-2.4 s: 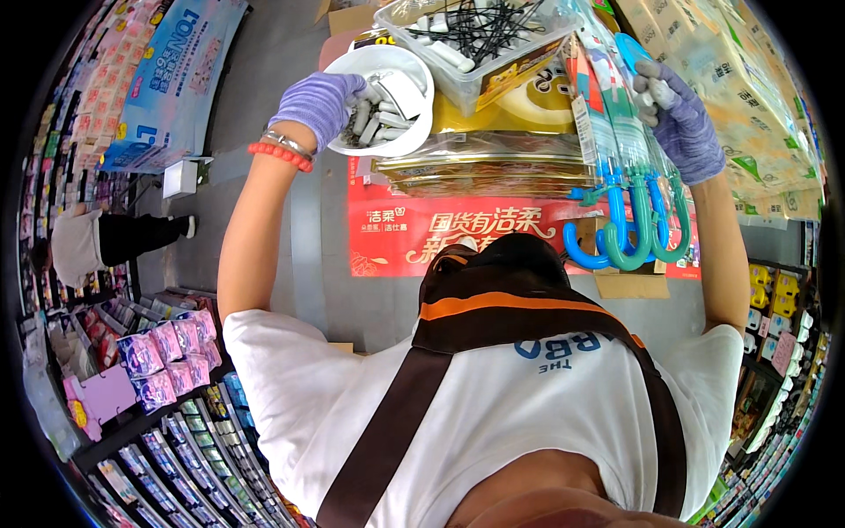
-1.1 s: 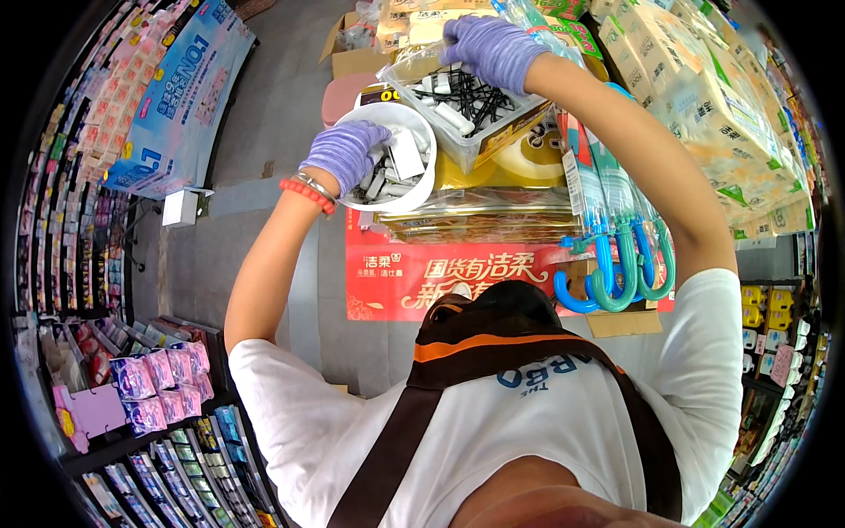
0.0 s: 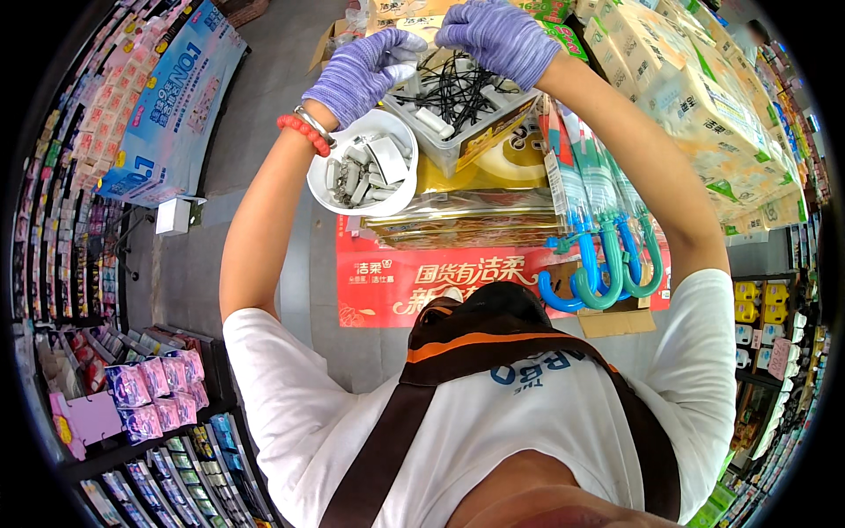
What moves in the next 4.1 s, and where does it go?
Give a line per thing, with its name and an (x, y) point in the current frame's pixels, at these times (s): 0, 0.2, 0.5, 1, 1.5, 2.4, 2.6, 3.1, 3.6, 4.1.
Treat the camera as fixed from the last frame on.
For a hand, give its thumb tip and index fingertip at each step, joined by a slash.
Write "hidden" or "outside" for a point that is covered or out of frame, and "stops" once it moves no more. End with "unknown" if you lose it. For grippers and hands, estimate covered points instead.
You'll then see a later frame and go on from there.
black security tag lanyard: hidden (426, 58) (416, 54) (361, 52) (404, 78) (438, 72) (436, 73) (420, 98) (357, 125) (371, 149)
gray pencil security tag: (399, 71) (399, 70) (389, 65) (317, 92) (383, 120) hidden hidden (364, 82) (305, 122) (312, 135)
left hand: (412, 70)/(417, 48) (411, 69)/(413, 46) (385, 55)/(386, 33) (302, 87)/(312, 70) (374, 112)/(381, 91) (386, 122)/(392, 99) (388, 121)/(396, 99) (367, 113)/(361, 93) (316, 142)/(304, 117) (319, 158)/(310, 132)
right hand: (471, 43)/(455, 42) (450, 58)/(436, 51) (450, 52)/(440, 44) (478, 79)/(463, 73) (426, 51)/(410, 58) (483, 20)/(461, 18) (485, 22)/(465, 20) (473, 60)/(456, 65) (405, 97)/(392, 96) (356, 123)/(347, 110)

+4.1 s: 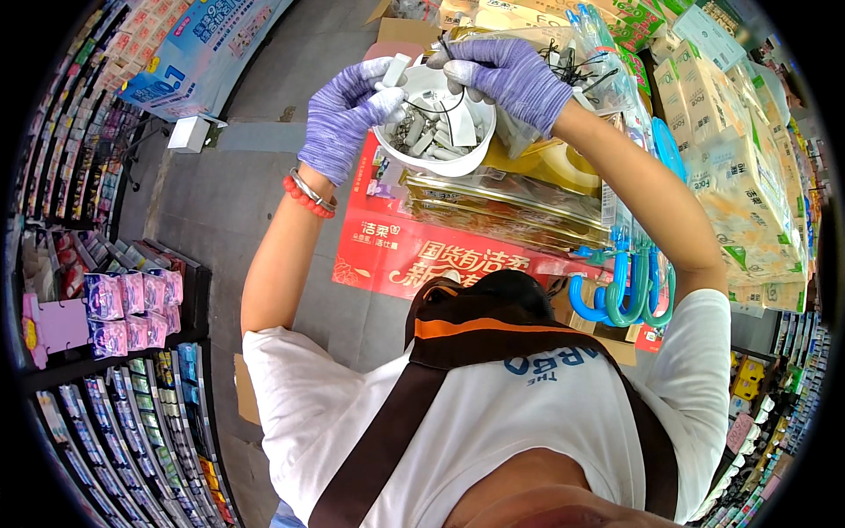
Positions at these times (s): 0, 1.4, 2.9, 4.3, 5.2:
black security tag lanyard: (452, 106) (540, 27) (566, 27) (633, 131) (635, 138)
gray pencil security tag: (395, 71) (466, 10) (517, 29) hidden hidden
left hand: (396, 96)/(392, 68) (482, 37)/(480, 11) (523, 54)/(516, 24) (429, 87)/(440, 73) (434, 89)/(446, 74)
right hand: (447, 74)/(438, 60) (590, 34)/(581, 17) (607, 58)/(603, 46) (650, 115)/(634, 104) (643, 132)/(629, 122)

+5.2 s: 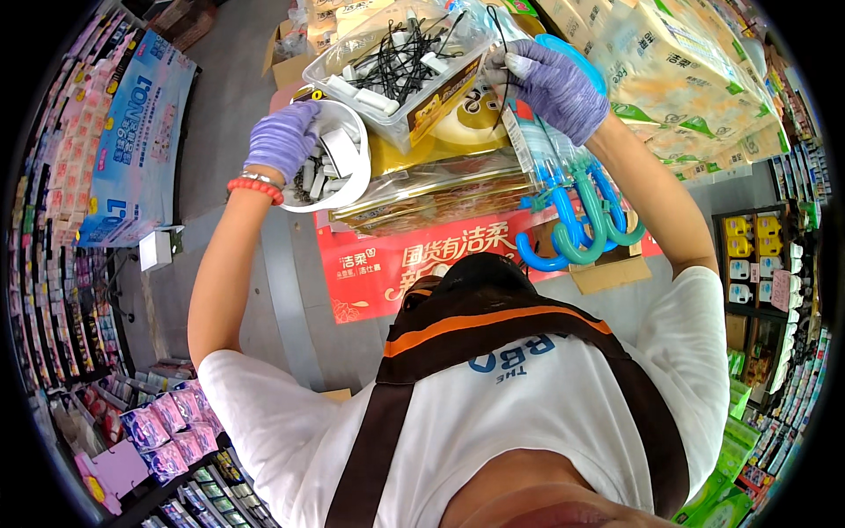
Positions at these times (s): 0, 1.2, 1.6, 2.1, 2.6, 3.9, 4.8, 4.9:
black security tag lanyard: (507, 69) (627, 158) (647, 194) (644, 191) (651, 192) (648, 184) (633, 175) (647, 174)
gray pencil security tag: hidden (503, 221) (536, 231) (582, 249) hidden (618, 188) (629, 185) (624, 180)
wrapped umbrella with green handle: (590, 145) (590, 145) (590, 145) (590, 145) (597, 129) (631, 140) (629, 136) (627, 133)
left hand: (310, 128)/(314, 109) (491, 224)/(492, 194) (524, 234)/(522, 205) (591, 245)/(604, 230) (600, 215)/(605, 208) (614, 188)/(615, 175) (627, 183)/(621, 165) (623, 178)/(618, 161)
right hand: (511, 59)/(493, 56) (676, 133)/(663, 129) (675, 189)/(665, 175) (662, 186)/(653, 177) (670, 194)/(665, 185) (662, 181)/(650, 171) (641, 178)/(633, 170) (643, 177)/(634, 168)

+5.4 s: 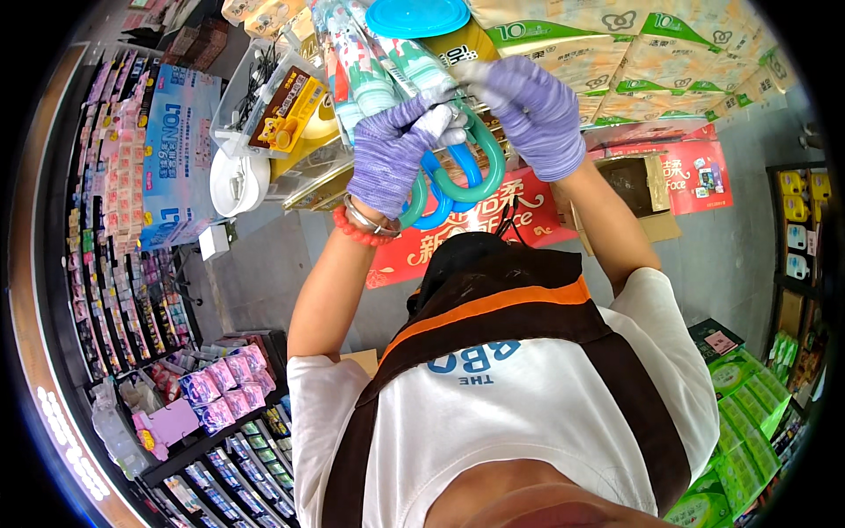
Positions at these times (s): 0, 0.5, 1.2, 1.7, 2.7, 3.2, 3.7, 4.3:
black security tag lanyard: (458, 92) (444, 102) (448, 106) (455, 103) (460, 108) (456, 101) (450, 98) (443, 98)
gray pencil security tag: (452, 116) (452, 117) (455, 123) (454, 129) (442, 105) (434, 91) (439, 94) (427, 95)
left hand: (443, 115)/(449, 94) (446, 116)/(448, 94) (452, 121)/(456, 99) (446, 125)/(454, 107) (437, 118)/(442, 97) (433, 98)/(433, 89) (440, 98)/(439, 84) (422, 96)/(426, 84)
right hand: (483, 91)/(474, 62) (475, 108)/(459, 91) (481, 110)/(467, 92) (481, 110)/(464, 97) (487, 104)/(472, 94) (483, 103)/(470, 88) (461, 102)/(462, 89) (454, 107)/(456, 90)

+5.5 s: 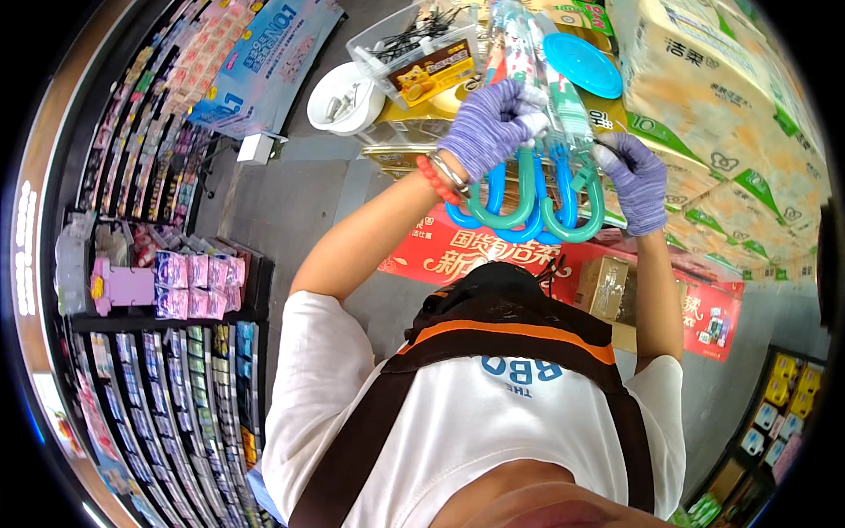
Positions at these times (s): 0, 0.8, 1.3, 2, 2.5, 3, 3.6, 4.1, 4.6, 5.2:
black security tag lanyard: (597, 143) (597, 133) (607, 136) (617, 141) (611, 136) (608, 134) (599, 130) (595, 129) (594, 131) (595, 123)
gray pencil security tag: (535, 108) (343, 28) (324, 71) hidden hidden hidden hidden hidden hidden hidden
wrapped umbrella with green handle: (569, 108) (561, 101) (574, 106) (586, 113) (579, 108) (576, 111) (569, 108) (566, 105) (566, 110) (561, 105)
left hand: (537, 117)/(541, 102) (347, 30)/(346, 17) (327, 76)/(331, 67) (328, 95)/(338, 83) (360, 45)/(362, 38) (366, 41)/(372, 32) (378, 72)/(392, 65) (393, 58)/(407, 47) (419, 57)/(428, 53) (433, 50)/(436, 48)
right hand: (597, 150)/(599, 138) (603, 141)/(607, 131) (610, 140)/(615, 131) (622, 147)/(627, 137) (612, 145)/(619, 137) (607, 142)/(613, 134) (597, 138)/(605, 130) (590, 137)/(600, 129) (586, 136)/(596, 131) (587, 130)/(597, 122)

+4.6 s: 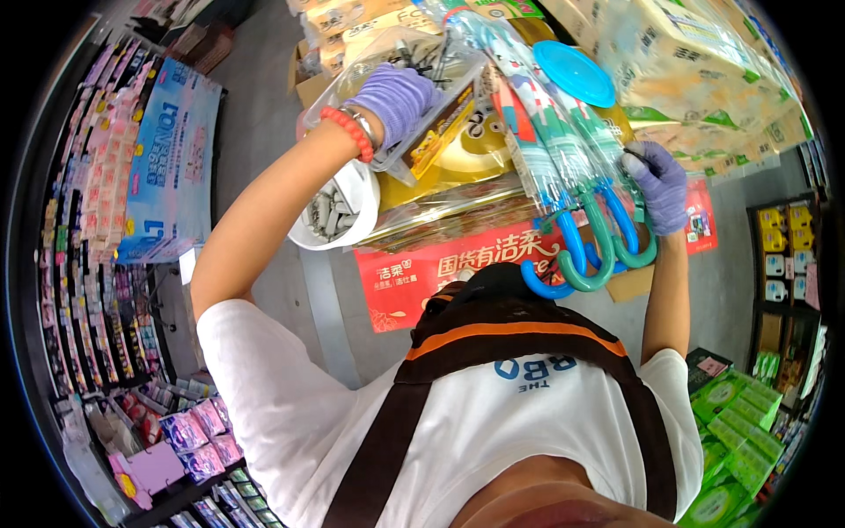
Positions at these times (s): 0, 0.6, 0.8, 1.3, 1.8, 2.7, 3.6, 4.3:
black security tag lanyard: (630, 152) (631, 145) (631, 146) (623, 146) (625, 148) (619, 129) (611, 138) (610, 136)
gray pencil security tag: hidden hidden hidden hidden (443, 53) (610, 129) (595, 122) (593, 123)
wrapped umbrella with green handle: (595, 135) (592, 131) (598, 134) (591, 128) (597, 130) (614, 120) stops
left hand: (410, 108)/(417, 101) (415, 95)/(416, 91) (429, 98)/(424, 90) (414, 92)/(427, 79) (440, 69)/(432, 52) (621, 145)/(615, 125) (602, 138)/(593, 119) (601, 141)/(587, 121)
right hand: (627, 160)/(627, 149) (630, 155)/(629, 141) (633, 153)/(630, 142) (624, 157)/(619, 144) (628, 159)/(622, 146) (631, 142)/(622, 126) (629, 149)/(618, 141) (630, 145)/(619, 141)

